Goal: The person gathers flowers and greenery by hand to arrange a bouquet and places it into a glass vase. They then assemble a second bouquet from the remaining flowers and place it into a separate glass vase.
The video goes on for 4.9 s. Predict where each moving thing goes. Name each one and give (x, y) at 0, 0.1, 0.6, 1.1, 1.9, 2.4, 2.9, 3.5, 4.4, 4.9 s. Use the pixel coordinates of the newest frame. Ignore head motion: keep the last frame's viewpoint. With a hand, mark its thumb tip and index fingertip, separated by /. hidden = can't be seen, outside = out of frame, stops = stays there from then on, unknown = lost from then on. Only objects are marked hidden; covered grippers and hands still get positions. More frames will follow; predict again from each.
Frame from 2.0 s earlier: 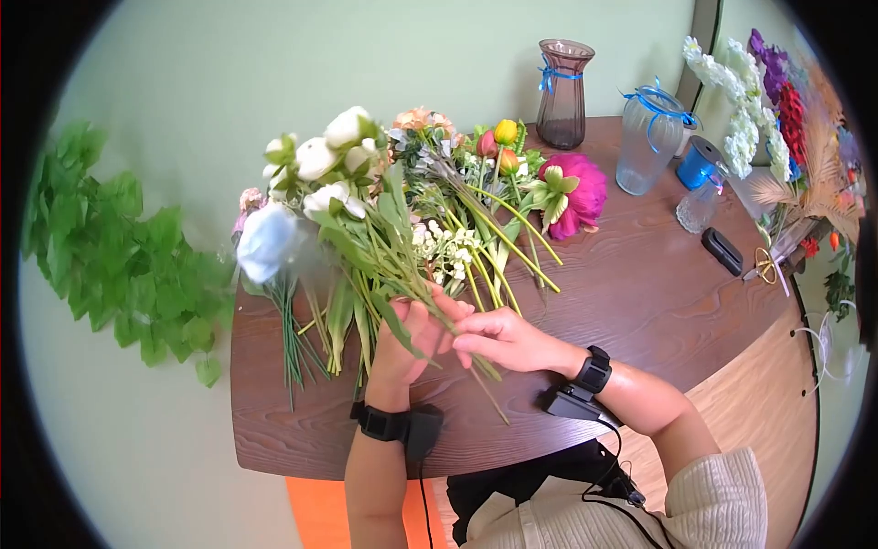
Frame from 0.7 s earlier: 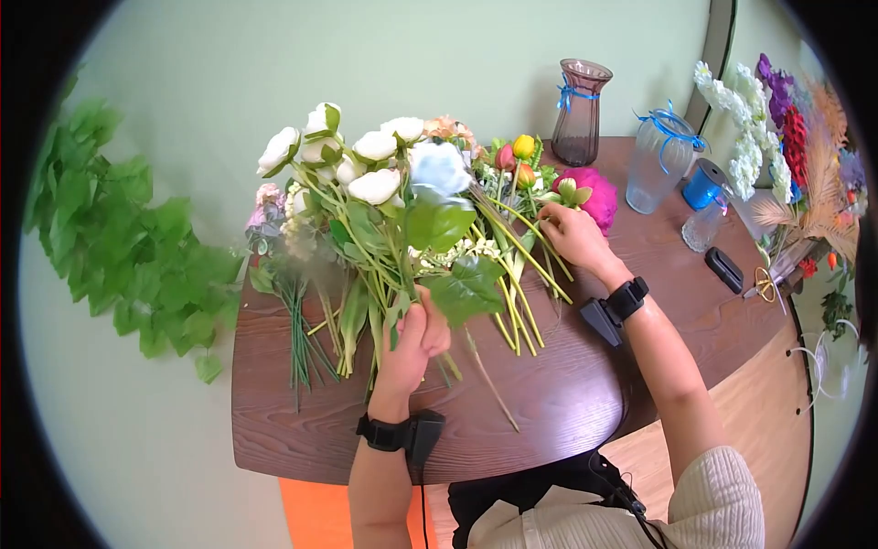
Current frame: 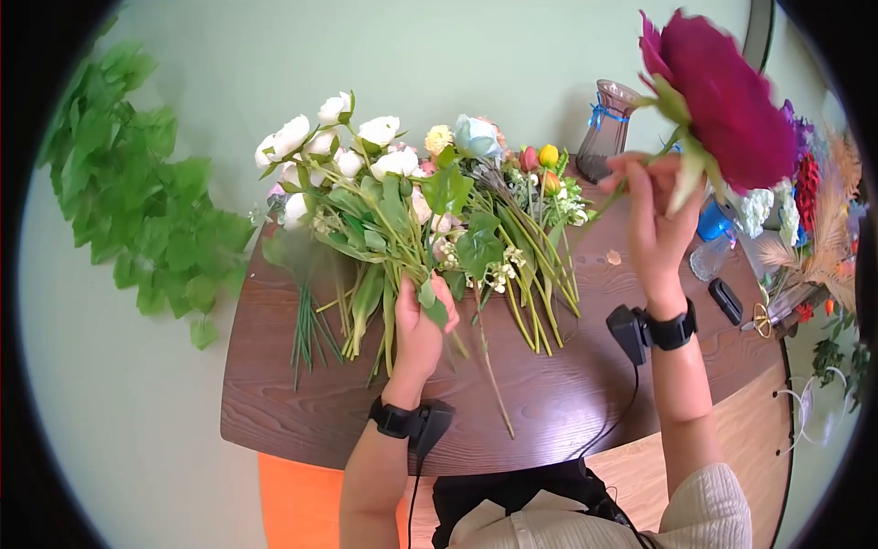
bouquet of white flowers with a blue rose: (373, 192) (362, 193) (333, 190) (300, 180) (316, 181) (327, 194) (351, 194) (368, 193) (376, 192) (380, 191)
large magenta peony: (713, 107) (690, 107) (506, 254) (393, 243) (425, 207) (449, 205) (476, 206) (505, 216) (492, 209) (470, 223)
left hand: (433, 277)/(437, 290) (435, 278)/(435, 292) (453, 305)/(441, 274) (458, 320)/(448, 293) (433, 289)/(460, 294) (436, 291)/(463, 294) (441, 291)/(457, 277) (444, 297)/(459, 282) (458, 305)/(455, 274) (446, 297)/(466, 288)
right hand: (639, 169)/(645, 161) (610, 185)/(617, 184) (497, 338)/(498, 302) (439, 322)/(445, 290) (452, 279)/(449, 267) (466, 304)/(461, 285) (479, 292)/(478, 280) (492, 291)/(508, 246) (452, 330)/(471, 292) (444, 303)/(456, 280)

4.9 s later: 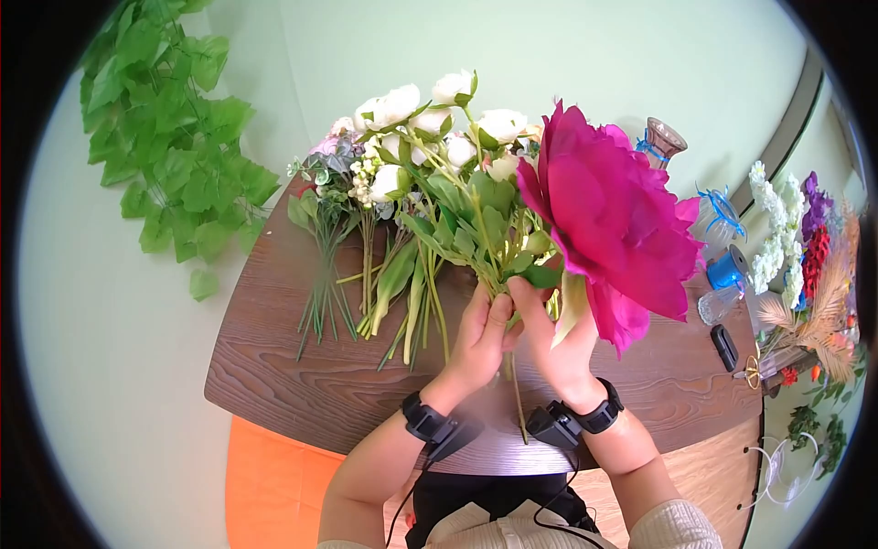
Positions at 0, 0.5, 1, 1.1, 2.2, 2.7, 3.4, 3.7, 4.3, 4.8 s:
bouquet of white flowers with a blue rose: (456, 172) (445, 165) (410, 162) (391, 158) (414, 165) (417, 173) (412, 211) (412, 203) (395, 197) (396, 198)
large magenta peony: (606, 220) (594, 220) (570, 210) (547, 214) (355, 229) (351, 220) (346, 239) (340, 230) (328, 228) (336, 228)
left hand: (503, 290)/(519, 286) (498, 306)/(515, 278) (495, 300)/(499, 275) (481, 292)/(497, 284) (463, 269)/(487, 252) (435, 253)/(466, 236) (420, 254)/(441, 254) (423, 251)/(444, 257) (420, 253)/(439, 252) (421, 253)/(440, 241)
right hand: (509, 295)/(528, 274) (510, 301)/(521, 279) (514, 311)/(521, 286) (512, 320)/(526, 279) (498, 321)/(510, 313) (498, 319)/(512, 313) (489, 330)/(506, 328) (488, 335)/(499, 318) (599, 274)/(603, 271) (612, 269)/(606, 269)

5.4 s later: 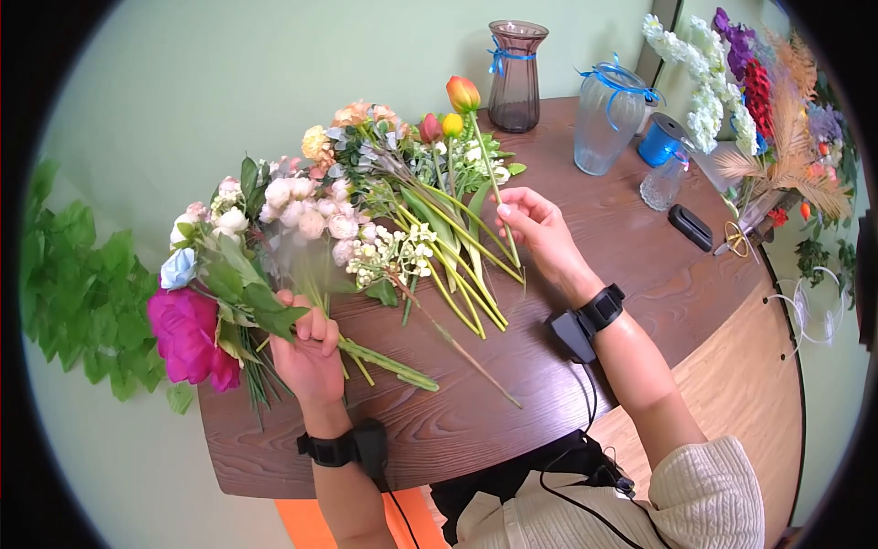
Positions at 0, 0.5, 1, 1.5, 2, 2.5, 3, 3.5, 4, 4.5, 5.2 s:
bouquet of white flowers with a blue rose: (224, 274) (221, 273) (220, 269) (228, 266) (232, 262) (230, 258) (213, 255) (245, 252) (290, 234) (333, 223) (358, 261)
large magenta peony: (191, 338) (193, 330) (193, 331) (195, 328) (198, 323) (199, 323) (200, 339) (247, 354) (307, 362) (377, 353) (390, 389)
orange tulip: (464, 95) (324, 165) (471, 98) (525, 141) stops
peach rose bunch: (357, 140) (357, 140) (357, 140) (357, 140) (358, 138) (348, 131) (379, 95) (439, 124) (533, 71) (487, 136) (483, 176)
left hand: (275, 313)/(286, 295) (282, 311)/(294, 303) (280, 315)/(293, 298) (282, 313)/(295, 293) (291, 312)/(305, 296) (290, 309)/(307, 303) (288, 313)/(307, 303) (333, 325)/(340, 309) (377, 344)/(377, 332) (394, 318)/(394, 304) (397, 329)/(397, 317)
right hand: (504, 208)/(497, 202) (440, 291)/(432, 275) (530, 192)/(531, 187) (488, 238)/(486, 230) (480, 250)/(484, 242) (481, 231)/(467, 229) (440, 339)/(438, 321) (432, 324)/(454, 321) (470, 256)/(489, 251) (465, 283)/(470, 276) (480, 293)/(476, 277)

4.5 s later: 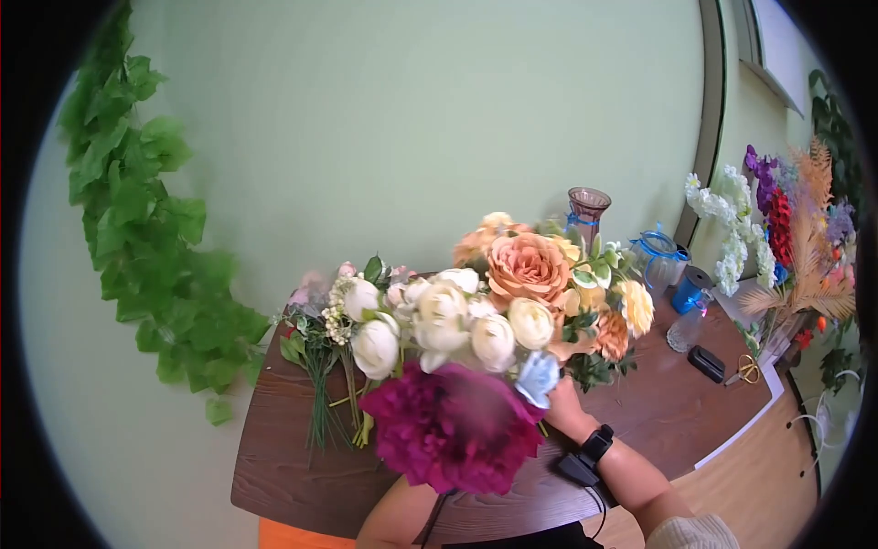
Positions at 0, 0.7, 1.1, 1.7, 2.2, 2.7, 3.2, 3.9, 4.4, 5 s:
bouquet of white flowers with a blue rose: (446, 329) (453, 360) (506, 372) (421, 280) (416, 260) (413, 252) (410, 249) hidden hidden (405, 288)
large magenta peony: (453, 425) (452, 455) (496, 468) (424, 386) (402, 365) (385, 353) (339, 339) hidden hidden (381, 376)
peach rose bunch: (556, 288) (549, 316) (576, 323) (636, 302) (555, 422) (576, 438) (602, 412) (608, 440) (528, 387) (503, 360)
left hand: (472, 404)/(474, 395) (469, 414)/(471, 405) (478, 398)/(481, 388) (462, 388)/(464, 378) (486, 397)/(491, 398) (457, 363)/(469, 355) (455, 359)/(479, 357) unknown
right hand: (522, 393)/(526, 389) (528, 406)/(528, 392) (524, 395)/(524, 382) (529, 375)/(534, 380) (514, 401)/(517, 392) (523, 391)/(523, 382) (527, 397)/(524, 380) (558, 424)/(555, 405) (528, 410)/(523, 391) (512, 416)/(503, 396)

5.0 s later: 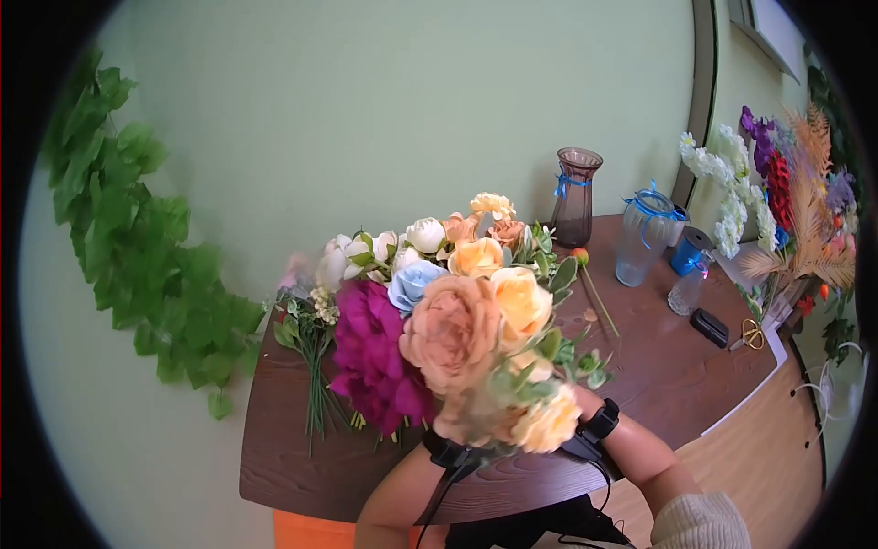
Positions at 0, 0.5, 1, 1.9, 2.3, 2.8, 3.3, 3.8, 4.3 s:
bouquet of white flowers with a blue rose: (391, 261) (380, 246) (372, 211) (672, 119) (723, 131) (728, 156) (732, 166) (730, 173) (728, 206)
large magenta peony: (373, 354) (380, 326) (358, 292) (628, 88) (686, 105) (702, 125) (713, 134) (713, 141) (717, 165)
peach rose bunch: (494, 329) (491, 260) (476, 233) (714, 133) (755, 138) (761, 152) (772, 162) (772, 166) (771, 191)
left hand: (500, 370)/(492, 343) (484, 341)/(482, 335) (483, 302)/(492, 300) (705, 155)/(702, 158) (737, 154)/(734, 169) (733, 172)/(729, 183) (737, 180)/(730, 189) (738, 189)/(733, 194) (733, 215)/(724, 216)
right hand: (509, 388)/(499, 367) (500, 378)/(495, 358) (502, 349)/(493, 347) (683, 234)/(674, 236) (711, 203)/(707, 216) (709, 205)/(708, 229) (704, 215)/(699, 233) (704, 221)/(691, 237) (699, 264)/(695, 245)

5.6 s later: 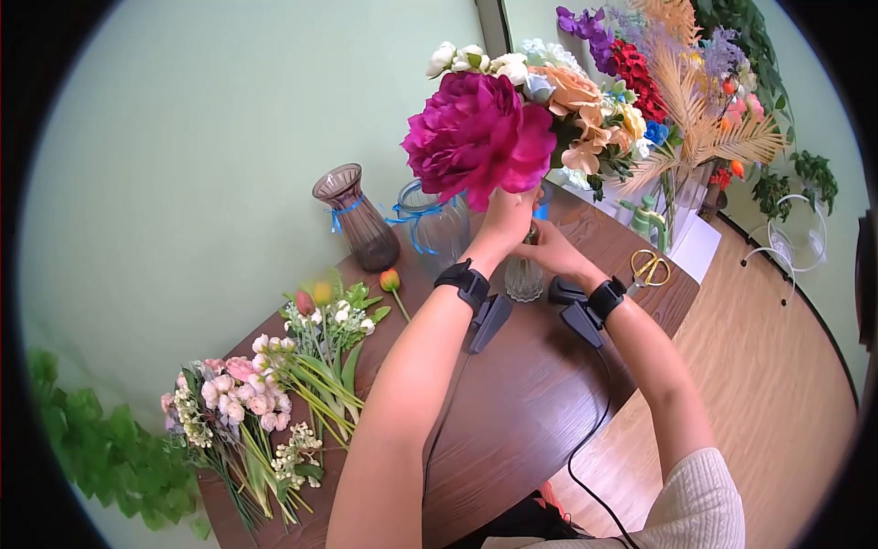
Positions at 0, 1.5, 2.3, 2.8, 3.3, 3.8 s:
bouquet of white flowers with a blue rose: (501, 71) (491, 103) (499, 79) stops
large magenta peony: (477, 137) (481, 191) (474, 187) stops
peach rose bunch: (587, 117) (585, 139) (583, 176) stops
white berry sprig with brown stem: (295, 457) (295, 457) (295, 457) (295, 457) (297, 462) (268, 454)
left hand: (535, 180)/(535, 185) (533, 238)/(529, 224) (298, 422)/(301, 406) (336, 474)/(353, 466) (341, 467)/(352, 454) (306, 459)/(316, 446)
right hand: (506, 249)/(505, 227) (512, 251)/(512, 223) (403, 341)/(412, 314) (352, 401)/(358, 389) (348, 463)/(341, 452) (339, 466)/(339, 462)

